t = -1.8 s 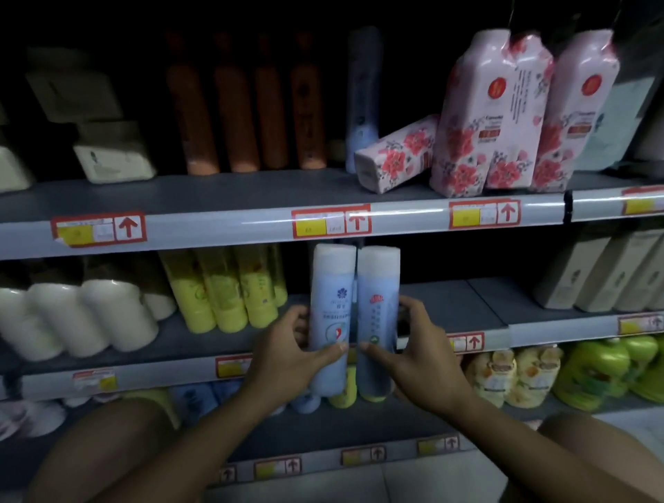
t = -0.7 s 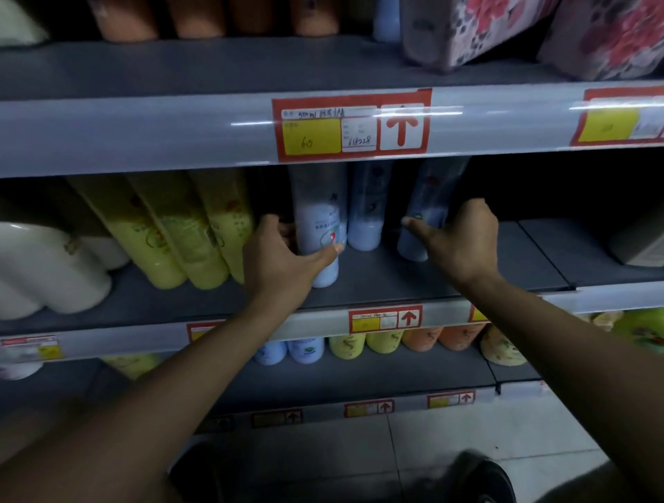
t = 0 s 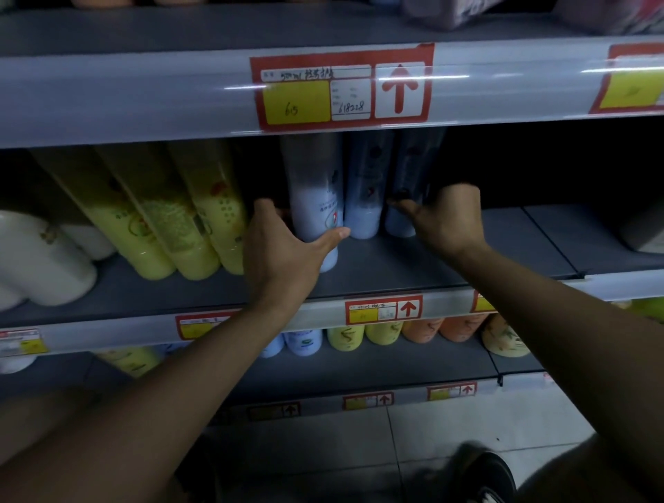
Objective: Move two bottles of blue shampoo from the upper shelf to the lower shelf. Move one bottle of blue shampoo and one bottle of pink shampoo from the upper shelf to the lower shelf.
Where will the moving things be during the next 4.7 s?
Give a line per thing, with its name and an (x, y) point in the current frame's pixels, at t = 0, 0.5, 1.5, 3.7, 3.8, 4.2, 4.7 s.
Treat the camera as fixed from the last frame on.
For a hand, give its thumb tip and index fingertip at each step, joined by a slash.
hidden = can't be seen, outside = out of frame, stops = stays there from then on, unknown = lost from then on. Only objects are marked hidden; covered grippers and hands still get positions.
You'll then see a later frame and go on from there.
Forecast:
light blue shampoo bottle: (412, 178) (409, 180) (416, 193) stops
pink floral pump bottle: (456, 10) (456, 10) (456, 10) hidden (453, 7) outside outside
left hand: (349, 225)/(290, 214) (351, 225)/(290, 209) (293, 254)/(273, 217) outside outside outside unknown
right hand: (392, 193)/(415, 177) (395, 196)/(411, 185) (432, 224)/(463, 187) unknown

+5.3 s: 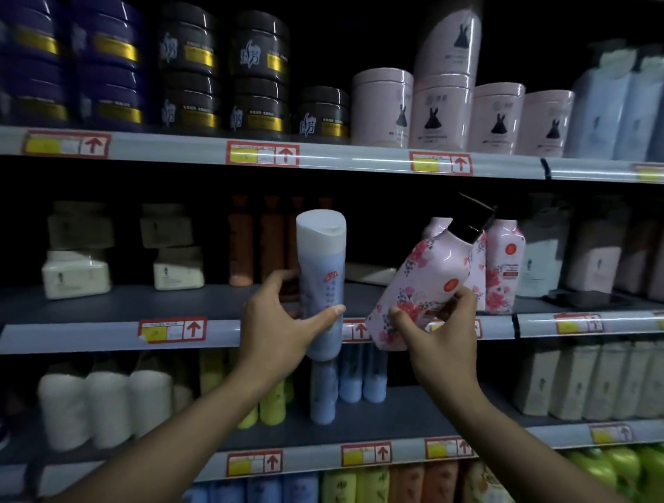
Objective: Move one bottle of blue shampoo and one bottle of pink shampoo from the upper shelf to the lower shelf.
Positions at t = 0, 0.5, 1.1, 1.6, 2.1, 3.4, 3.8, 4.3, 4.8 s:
light blue shampoo bottle: (322, 284) (355, 373) (361, 425) (366, 376) (369, 369) (364, 363) stops
pink floral pump bottle: (425, 283) (445, 371) (445, 437) (440, 392) (432, 375) (421, 362) stops
left hand: (341, 307)/(310, 276) (370, 399)/(342, 361) (369, 441)/(350, 420) (374, 389)/(353, 373) (376, 385)/(353, 378) (367, 387)/(351, 389) (365, 387)/(358, 399) (361, 383)/(357, 398) (363, 389)/(358, 406)
right hand: (396, 310)/(432, 289) (422, 404)/(457, 367) (436, 468)/(459, 433) (428, 410)/(452, 391) (422, 386)/(445, 370) (411, 377)/(436, 364) (414, 375)/(436, 360) (414, 375)/(437, 359) (405, 380)/(431, 372)

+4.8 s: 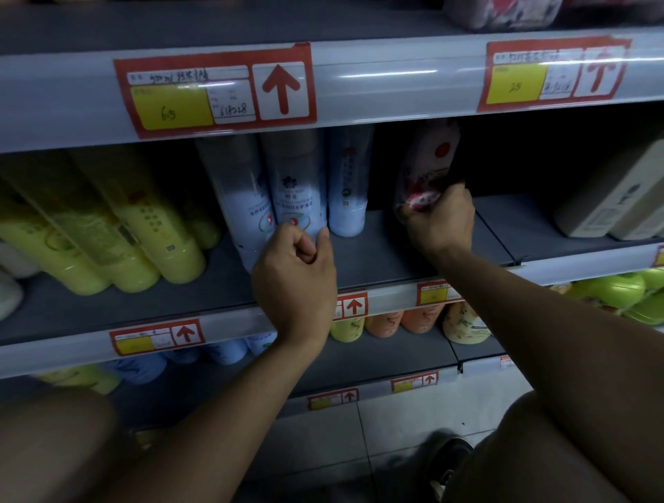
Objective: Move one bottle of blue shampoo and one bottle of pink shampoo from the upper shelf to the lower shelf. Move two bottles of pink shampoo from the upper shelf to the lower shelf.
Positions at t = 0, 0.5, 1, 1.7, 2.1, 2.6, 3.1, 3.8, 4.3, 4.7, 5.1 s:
light blue shampoo bottle: (297, 185) (299, 189) (314, 205) stops
pink floral pump bottle: (427, 168) (422, 166) (418, 167) (452, 173) stops
pink floral pump bottle: (503, 13) (503, 13) (503, 13) (503, 13) (503, 13) (503, 13) outside outside outside outside outside
left hand: (322, 227)/(311, 257) (325, 235)/(309, 268) (327, 243)/(310, 276) (416, 219)/(394, 234) (524, 152)/(503, 151) outside outside outside unknown
right hand: (397, 204)/(440, 187) (389, 203)/(433, 185) (383, 211)/(430, 189) (462, 201)/(456, 202) (574, 203)/(573, 205) outside unknown

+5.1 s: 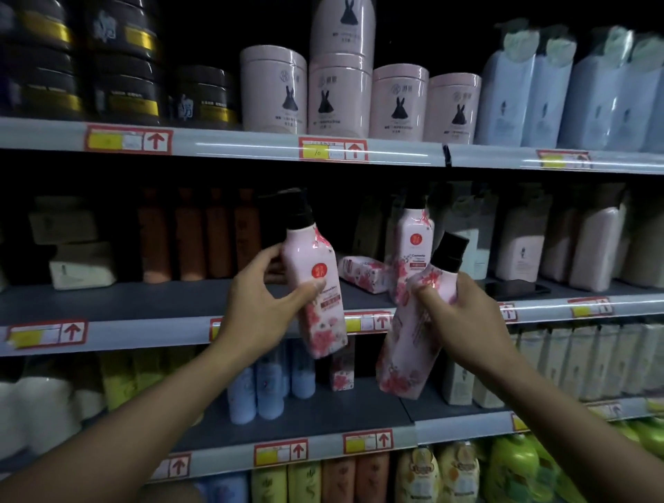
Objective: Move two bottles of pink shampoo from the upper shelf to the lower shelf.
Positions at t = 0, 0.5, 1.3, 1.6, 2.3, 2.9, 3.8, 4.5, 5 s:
pink floral pump bottle: (314, 290) (346, 401) (338, 452) (341, 417) (342, 375) (344, 378) (344, 367) stops
pink floral pump bottle: (415, 332) (430, 412) (409, 442) (400, 415) (383, 374) (384, 375) (373, 354) stops
left hand: (321, 283)/(296, 248) (350, 378)/(341, 354) (343, 427)/(333, 406) (346, 396)/(336, 382) (347, 366)/(327, 365) (346, 374)/(329, 366) (344, 360)/(333, 366) (340, 359)/(330, 366) (342, 364)/(329, 369)
right hand: (418, 280)/(430, 291) (434, 354)/(445, 374) (404, 404)/(422, 415) (400, 369)/(402, 380) (381, 350)/(386, 345) (381, 384)/(396, 351) (381, 362)/(380, 341) (374, 363)/(373, 345) (372, 367)/(375, 350)

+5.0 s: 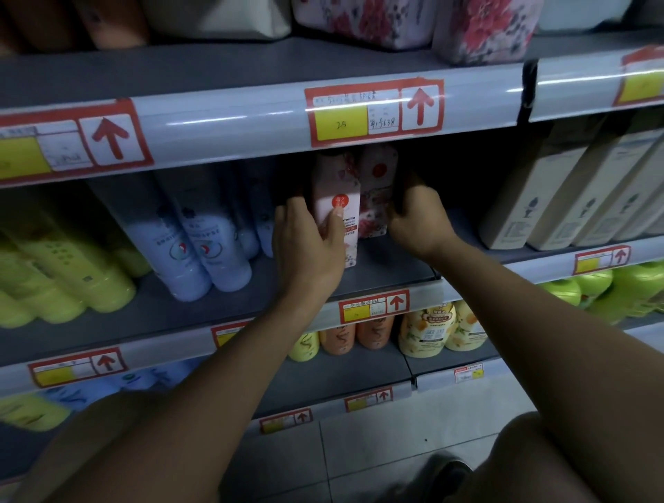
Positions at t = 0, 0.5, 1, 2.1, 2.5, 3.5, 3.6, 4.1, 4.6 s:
pink floral pump bottle: (486, 29) (486, 29) (486, 29) outside outside outside outside (538, 233) (466, 290)
pink floral pump bottle: (363, 23) (363, 23) (363, 23) (381, 36) (391, 26) outside outside (386, 181) (394, 293)
left hand: (333, 209)/(311, 218) (322, 278)/(323, 237) (334, 191)/(348, 124) outside outside outside outside (469, 269)/(381, 219) (478, 358)/(397, 294)
right hand: (382, 209)/(386, 183) (423, 229)/(416, 206) (499, 186)/(502, 147) outside outside outside outside (519, 321)/(590, 254) (448, 343)/(483, 315)

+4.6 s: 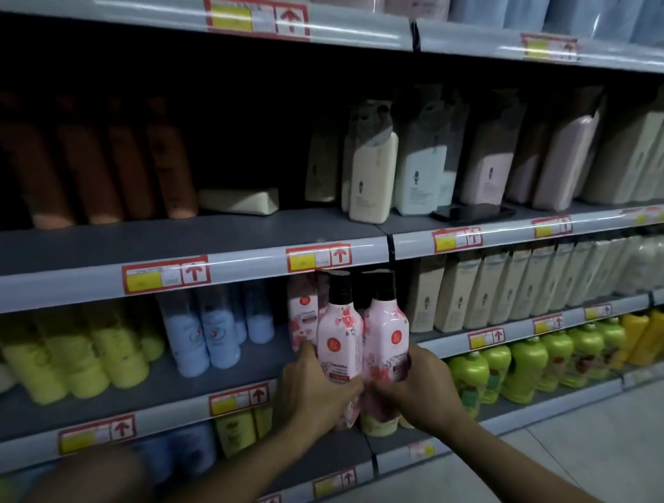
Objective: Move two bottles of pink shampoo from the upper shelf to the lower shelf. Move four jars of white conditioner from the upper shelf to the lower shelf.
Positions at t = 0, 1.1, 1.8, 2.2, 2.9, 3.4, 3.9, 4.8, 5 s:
pink floral pump bottle: (385, 355) (372, 305) (366, 308) (363, 309) (361, 302) (360, 300) (360, 299) (360, 311) (360, 311)
pink floral pump bottle: (339, 358) (334, 309) (332, 314) (332, 313) (332, 309) (332, 306) (332, 306) (329, 318) (329, 318)
left hand: (372, 378)/(334, 351) (357, 312)/(322, 314) (336, 333)/(320, 328) (341, 339)/(285, 305) (338, 332)/(292, 309) (328, 332)/(293, 315) (326, 332)/(291, 316) (217, 367)/(210, 346) (186, 364)/(181, 348)
right hand: (364, 379)/(389, 365) (359, 327)/(380, 318) (359, 340)/(377, 310) (351, 340)/(371, 316) (339, 342)/(367, 306) (340, 337)/(365, 303) (342, 337)/(366, 305) (288, 356)/(295, 352) (249, 366)/(248, 358)

